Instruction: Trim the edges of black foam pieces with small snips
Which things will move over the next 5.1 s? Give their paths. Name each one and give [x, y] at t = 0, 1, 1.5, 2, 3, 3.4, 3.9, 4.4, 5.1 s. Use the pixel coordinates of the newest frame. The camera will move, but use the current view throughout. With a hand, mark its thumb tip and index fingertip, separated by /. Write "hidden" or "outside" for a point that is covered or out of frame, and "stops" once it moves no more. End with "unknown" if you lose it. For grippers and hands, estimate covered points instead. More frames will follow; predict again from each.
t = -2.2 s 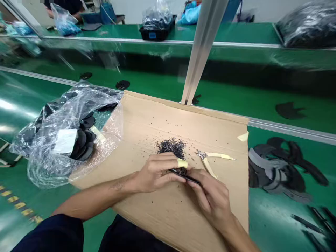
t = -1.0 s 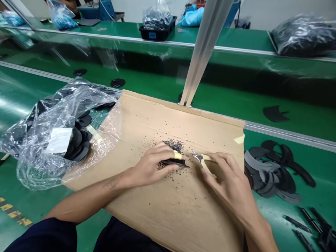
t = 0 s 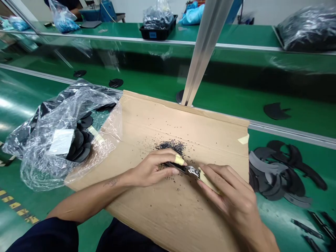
small snips with yellow handles: [202, 178] [200, 189] [212, 176] [204, 180] [209, 183] [206, 180] [205, 181] [204, 181] [212, 165]
rounded black foam piece with rim: [178, 167] [176, 161] [180, 167] [183, 175] [186, 177] [185, 176] [185, 179] [185, 176] [166, 109]
left hand: [181, 171]/[188, 164] [177, 161]/[177, 151] [173, 162]/[183, 160] [176, 167]/[186, 166] [176, 168]/[189, 167] [175, 168]/[188, 166] [179, 171]/[189, 168] [180, 172]/[186, 167] [162, 103]/[162, 112]
right hand: [201, 177]/[197, 167] [196, 186]/[190, 174] [206, 176]/[204, 162] [203, 177]/[201, 166] [204, 178]/[203, 169] [204, 177]/[201, 168] [202, 179]/[202, 168] [204, 180]/[200, 168] [209, 166]/[208, 155]

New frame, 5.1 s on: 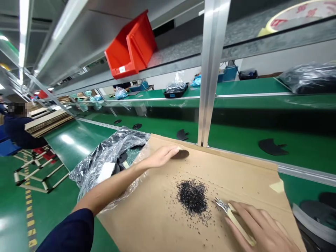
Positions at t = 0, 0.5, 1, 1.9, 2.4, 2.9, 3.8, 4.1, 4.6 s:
rounded black foam piece with rim: [180, 154] [169, 127] [164, 131] [153, 136] stops
curved black foam piece with tab: [182, 134] [182, 134] [182, 134] [204, 216] [197, 222] outside [218, 237] [215, 237] [209, 233]
flat oval black foam piece: hidden hidden hidden hidden hidden [180, 217] [199, 216] [208, 230] [204, 230]
left hand: [177, 148]/[177, 154] [173, 130]/[172, 127] [168, 130]/[165, 128] [195, 210]/[194, 199] outside [190, 228]/[197, 211] [202, 218]/[205, 198] [202, 221]/[212, 203] [208, 234]/[209, 215]

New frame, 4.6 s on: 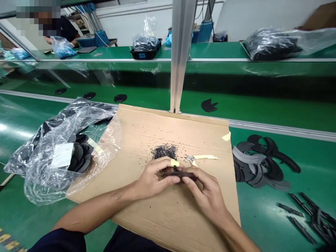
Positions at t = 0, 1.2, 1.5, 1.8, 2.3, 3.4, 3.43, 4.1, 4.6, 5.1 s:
small snips with yellow handles: [198, 159] [198, 159] [198, 159] [198, 159] [198, 159] [190, 172] [190, 172] [190, 173] [192, 169] [200, 170]
curved black foam piece with tab: [181, 176] [177, 182] [177, 185] [173, 193] [173, 179] [168, 164] [168, 164] [168, 166] [166, 163] [170, 163]
flat oval black foam piece: [177, 176] [173, 181] [172, 185] [168, 193] [171, 178] [166, 163] [166, 163] [166, 165] [165, 163] [168, 163]
left hand: [180, 178]/[182, 164] [180, 188]/[186, 172] [174, 177]/[181, 177] [178, 186]/[179, 185] [179, 188]/[184, 176] [173, 168]/[176, 160] [173, 168]/[176, 160] [173, 169]/[176, 162] [174, 169]/[176, 160] [169, 163]/[173, 155]
right hand: [184, 174]/[179, 173] [182, 181]/[176, 179] [180, 181]/[176, 177] [180, 188]/[176, 188] [183, 180]/[180, 178] [187, 173]/[183, 160] [187, 173]/[183, 160] [187, 171]/[183, 161] [189, 168]/[186, 159] [197, 174]/[185, 162]

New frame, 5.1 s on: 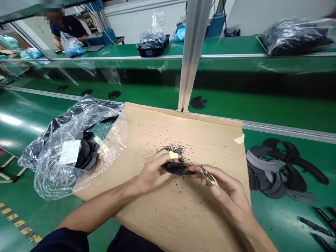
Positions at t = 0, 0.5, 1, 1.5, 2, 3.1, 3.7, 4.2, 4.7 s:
small snips with yellow handles: [210, 178] [201, 178] [201, 179] [198, 178] [201, 176] [206, 170] [208, 169] [210, 160] [210, 160]
curved black foam piece with tab: [177, 168] [179, 172] [179, 174] [183, 174] [178, 170] [126, 84] stops
flat oval black foam piece: [175, 168] [177, 172] [178, 174] [182, 174] [177, 170] [126, 84] stops
curved black foam piece with tab: [197, 103] [197, 103] [197, 103] [197, 103] [197, 103] [197, 103] [180, 94] hidden hidden
left hand: [176, 168]/[181, 159] [174, 169]/[184, 166] [175, 171]/[185, 168] [177, 172]/[186, 169] [179, 175]/[187, 165] unknown
right hand: [207, 183]/[194, 168] [198, 176]/[195, 164] [198, 177]/[196, 168] [200, 177]/[195, 169] [198, 178]/[193, 166] [203, 173]/[205, 164] [209, 167]/[206, 163] unknown

